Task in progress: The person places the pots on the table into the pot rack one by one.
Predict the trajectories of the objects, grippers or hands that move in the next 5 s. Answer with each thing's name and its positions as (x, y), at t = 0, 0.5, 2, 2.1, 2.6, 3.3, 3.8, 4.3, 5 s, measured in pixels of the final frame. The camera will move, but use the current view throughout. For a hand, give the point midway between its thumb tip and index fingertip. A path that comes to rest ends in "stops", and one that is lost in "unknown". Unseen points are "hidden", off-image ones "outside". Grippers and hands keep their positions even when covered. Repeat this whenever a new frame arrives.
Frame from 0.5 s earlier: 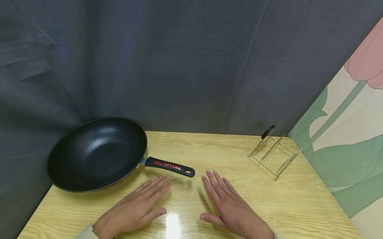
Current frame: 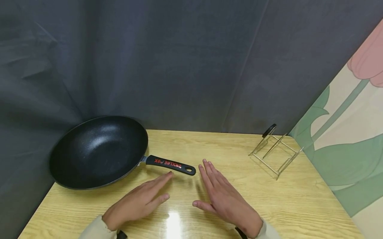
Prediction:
left hand: (175, 184) (173, 176) (163, 159) (163, 157) (162, 152) (156, 150) (157, 150) (157, 151) (158, 155)

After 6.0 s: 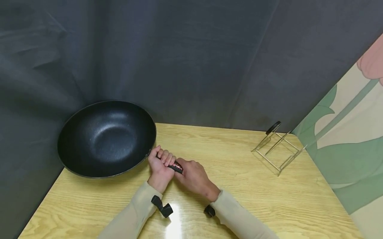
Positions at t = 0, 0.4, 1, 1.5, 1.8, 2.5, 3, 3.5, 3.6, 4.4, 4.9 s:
black wok with long handle: (108, 139) (107, 133) (102, 124) (109, 109) (117, 101) (139, 83) (165, 79) (188, 78) (194, 78) (222, 85) (247, 87)
left hand: (163, 151) (165, 150) (168, 150) (175, 148) (180, 148) (192, 146) (205, 147) (219, 152) (222, 154) (237, 164) (252, 165)
right hand: (179, 170) (180, 171) (180, 172) (180, 172) (182, 173) (188, 171) (197, 175) (206, 184) (208, 185) (220, 195) (230, 196)

